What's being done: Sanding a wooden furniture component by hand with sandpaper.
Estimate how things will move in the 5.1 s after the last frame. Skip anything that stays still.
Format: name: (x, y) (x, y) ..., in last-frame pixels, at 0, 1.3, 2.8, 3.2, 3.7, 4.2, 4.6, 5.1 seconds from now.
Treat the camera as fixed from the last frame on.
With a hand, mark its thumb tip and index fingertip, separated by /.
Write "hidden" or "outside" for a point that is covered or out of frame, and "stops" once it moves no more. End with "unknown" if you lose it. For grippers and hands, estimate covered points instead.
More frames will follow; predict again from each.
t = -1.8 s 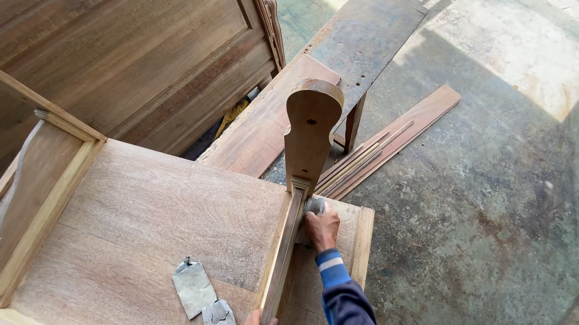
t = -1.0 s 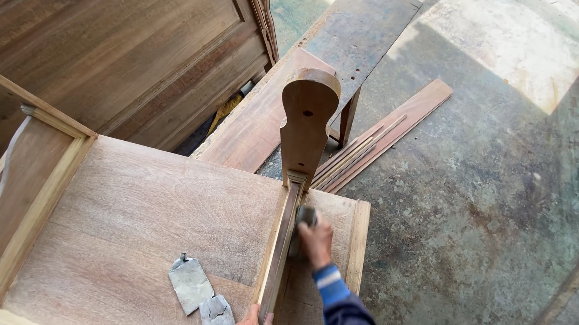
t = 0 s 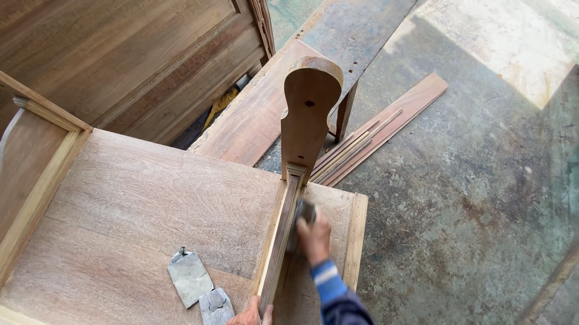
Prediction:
folded dark gray sandpaper: (304, 217) (290, 236) (305, 233) (308, 200) (309, 206) (303, 232) (301, 252) (293, 262)
left hand: (270, 310)/(258, 298) (263, 308)/(249, 308) (277, 305)/(262, 293) (275, 306)/(261, 294) (273, 308)/(259, 298) (273, 303)/(257, 292) stops
right hand: (302, 220)/(306, 212) (284, 249)/(290, 243) (304, 233)/(306, 230) (308, 204)/(312, 201) (305, 210)/(312, 203) (302, 229)/(304, 225) (298, 255)/(301, 249) (289, 263)/(290, 252)

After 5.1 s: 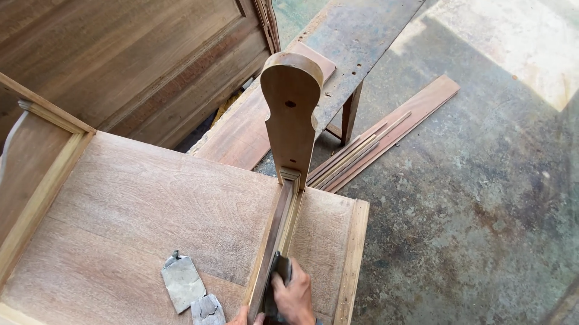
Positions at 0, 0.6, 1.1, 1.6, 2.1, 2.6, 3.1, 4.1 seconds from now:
folded dark gray sandpaper: (280, 271) (298, 208) (295, 216) (287, 247) (292, 240) (283, 269) (274, 302) (288, 247)
left hand: (262, 314)/(251, 296) (260, 317)/(248, 309) (261, 314)/(249, 301) (260, 311)/(248, 296) (258, 315)/(246, 295) (259, 317)/(246, 301) outside outside
right hand: (276, 271)/(278, 260) (294, 214)/(297, 211) (292, 218)/(294, 211) (279, 244)/(285, 233) (292, 238)/(296, 237) (283, 268)/(284, 262) (273, 305)/(277, 299) (287, 249)/(292, 243)

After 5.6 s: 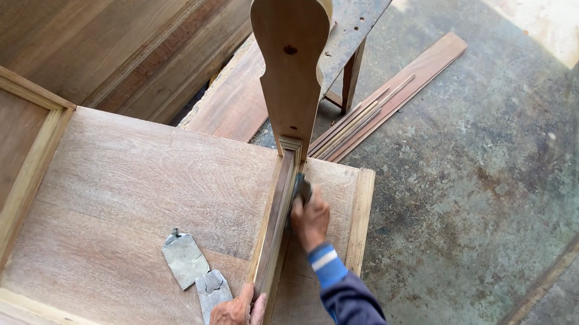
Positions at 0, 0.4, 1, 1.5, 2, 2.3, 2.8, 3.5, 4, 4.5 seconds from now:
folded dark gray sandpaper: (301, 191) (298, 200) (305, 196) (300, 188) (302, 186) (297, 203) (295, 210) outside (270, 319) (280, 274)
left hand: (260, 298)/(254, 287) (260, 301)/(251, 295) (258, 302)/(249, 301) (260, 302)/(251, 298) (258, 299)/(250, 292) (258, 301)/(250, 295) (260, 307)/(251, 303) outside outside outside
right hand: (298, 211)/(300, 207) (298, 203)/(300, 198) (306, 194)/(310, 192) (295, 201)/(298, 197) (297, 192)/(301, 189) (294, 203)/(296, 196) (293, 214)/(298, 211) (271, 318)/(276, 311) (271, 324)/(273, 319) (280, 276)/(283, 270)

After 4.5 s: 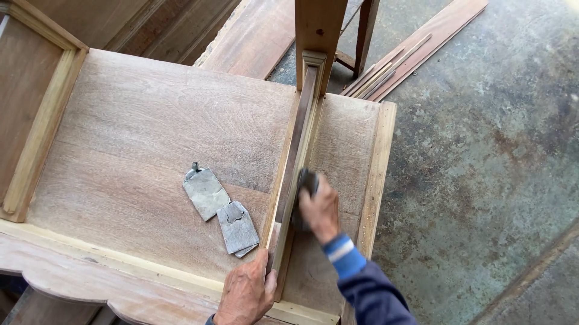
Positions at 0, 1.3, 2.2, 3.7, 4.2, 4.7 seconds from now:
folded dark gray sandpaper: (306, 188) (311, 186) (320, 160) (308, 208) (323, 209) (320, 192)
left hand: (272, 271)/(265, 261) (246, 288)/(205, 297) (244, 311)/outside outside (301, 207)/(292, 191) (313, 213)/(301, 190)
right hand: (306, 189)/(308, 184) (313, 208)/(302, 204) (322, 195)/(315, 194) (318, 226)/(309, 222) (332, 245)/(326, 241) (324, 210)/(324, 207)

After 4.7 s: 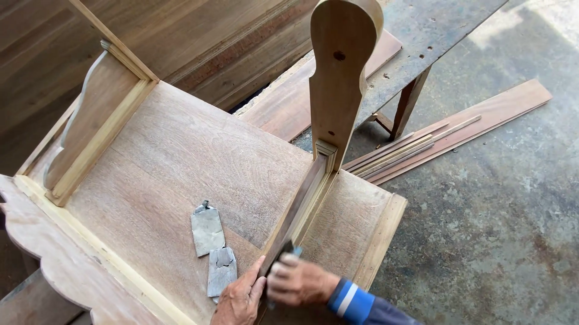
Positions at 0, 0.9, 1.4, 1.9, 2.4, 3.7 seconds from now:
folded dark gray sandpaper: (284, 260) (295, 240) (304, 230) (296, 225) (279, 258) (251, 299)
left hand: (263, 282)/(261, 254) (262, 276)/(261, 254) (276, 251)/(272, 232) (273, 243)/(268, 227) (268, 241)/(264, 225) (220, 310)/(223, 280)
right hand: (283, 280)/(281, 277) (284, 265)/(283, 264) (299, 225)/(304, 225) (294, 226)/(298, 223) (278, 248)/(283, 250) (257, 292)/(262, 287)

